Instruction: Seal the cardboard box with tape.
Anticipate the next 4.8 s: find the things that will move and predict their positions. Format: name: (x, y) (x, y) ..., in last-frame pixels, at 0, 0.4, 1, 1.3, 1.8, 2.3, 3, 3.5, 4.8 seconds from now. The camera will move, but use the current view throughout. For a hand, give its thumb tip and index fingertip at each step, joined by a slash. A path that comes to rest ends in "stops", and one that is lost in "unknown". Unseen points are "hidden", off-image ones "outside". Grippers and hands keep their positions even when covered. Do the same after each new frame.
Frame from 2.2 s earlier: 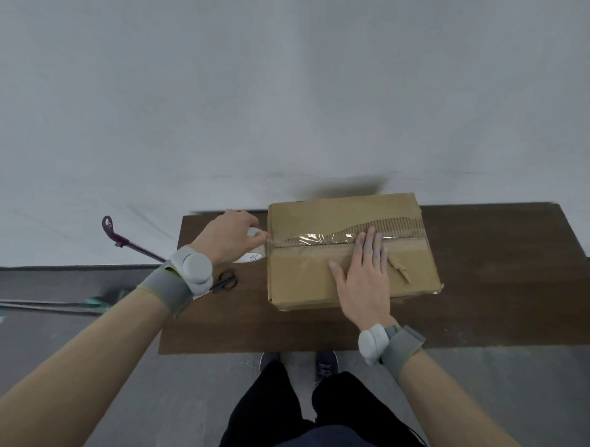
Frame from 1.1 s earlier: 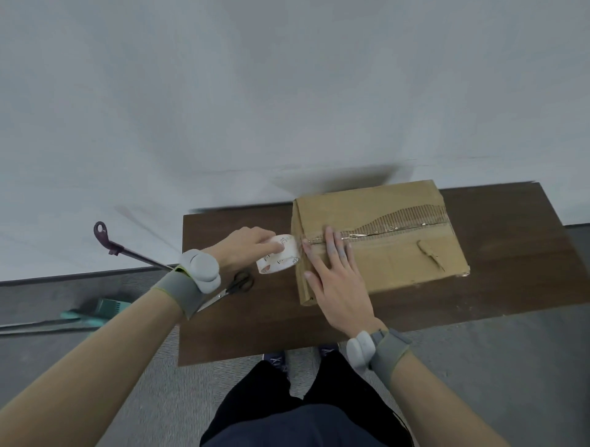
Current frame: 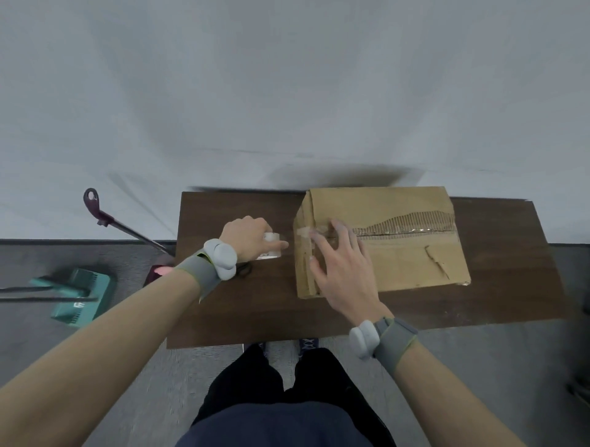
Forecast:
roll of clear tape: (268, 246) (273, 250) (266, 254) (260, 247) (255, 247) (257, 246) (260, 248) (262, 251) (265, 250)
black-handled scissors: (242, 270) (242, 270) (242, 270) (242, 270) (242, 270) (242, 270) (215, 272) (194, 273) (271, 315)
left hand: (288, 242)/(261, 248) (293, 245)/(268, 247) (271, 238)/(248, 249) (274, 227)/(248, 239) (270, 227)/(247, 239) (264, 228)/(242, 242) (264, 231)/(243, 246) (263, 236)/(245, 252) (270, 236)/(251, 251)
right hand: (313, 254)/(316, 231) (306, 231)/(316, 229) (305, 230)/(317, 231) (297, 234)/(316, 231) (268, 265)/(270, 260) (254, 284)/(247, 261) (249, 281)/(247, 277) (241, 281)/(243, 290) (275, 331)/(283, 336)

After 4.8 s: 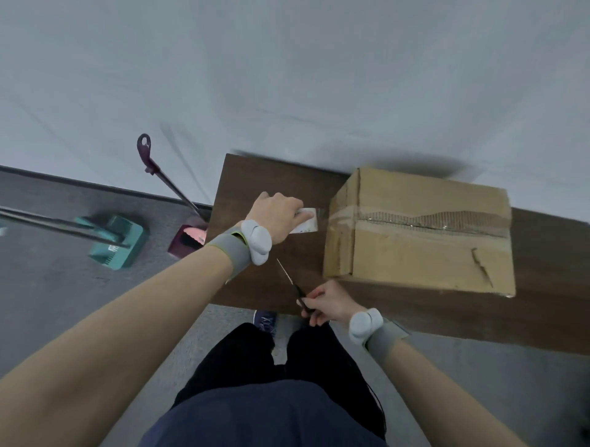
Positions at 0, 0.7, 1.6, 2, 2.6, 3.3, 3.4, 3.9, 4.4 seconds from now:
roll of clear tape: (304, 220) (301, 214) (302, 218) (303, 216) (303, 212) (300, 215) (301, 216) (272, 225) (264, 221)
black-handled scissors: (296, 288) (317, 267) (321, 250) (320, 243) (321, 238) (317, 227) (318, 228) (317, 231) (296, 249)
left hand: (311, 207)/(290, 219) (310, 193)/(292, 206) (303, 198)/(296, 212) (292, 202)/(296, 208) (294, 193)/(297, 196) (298, 188)/(294, 198) (299, 190)/(292, 202) (273, 205)/(266, 215) (264, 204)/(253, 213)
right hand: (298, 303)/(305, 310) (309, 281)/(312, 297) (312, 262)/(312, 276) (312, 253)/(312, 265) (311, 248)/(310, 259) (311, 236)/(306, 253) (312, 235)/(307, 253) (308, 240)/(306, 256) (294, 262)/(295, 270)

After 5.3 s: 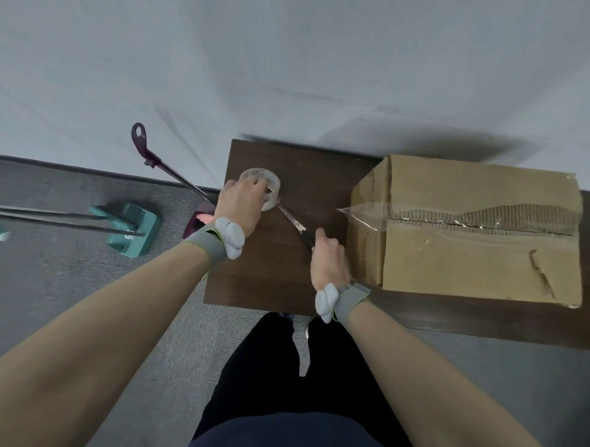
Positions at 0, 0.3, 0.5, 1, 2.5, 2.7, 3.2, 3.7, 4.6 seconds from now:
black-handled scissors: (301, 229) (294, 224) (289, 227) (282, 224) stops
left hand: (264, 193)/(261, 190) (247, 199)/(249, 199) (247, 203)/(250, 201) (268, 195)/(265, 187) (372, 219)/(347, 201) (344, 221)/(331, 213) (408, 187)/(369, 177) (407, 186)/(372, 192) (408, 195)/(374, 193)
right hand: (327, 251)/(322, 239) (323, 235)/(314, 234) (315, 236)/(309, 229) (299, 177)/(298, 178) (435, 179)/(439, 191) (434, 180)/(439, 191) (433, 180)/(437, 192) (430, 186)/(437, 192) (552, 228)/(534, 225)

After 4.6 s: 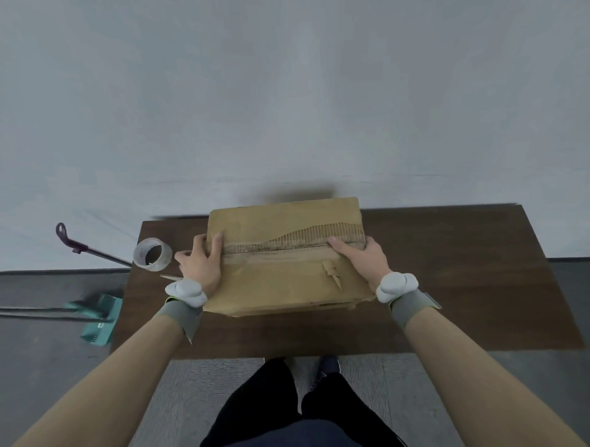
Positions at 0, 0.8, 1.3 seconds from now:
brown cardboard box: (288, 255) (286, 270) (285, 296)
left hand: (221, 235)/(211, 238) (214, 245)/(211, 247) (209, 273)/(207, 272)
right hand: (330, 238)/(351, 239) (331, 260)/(347, 259) (332, 282)/(350, 279)

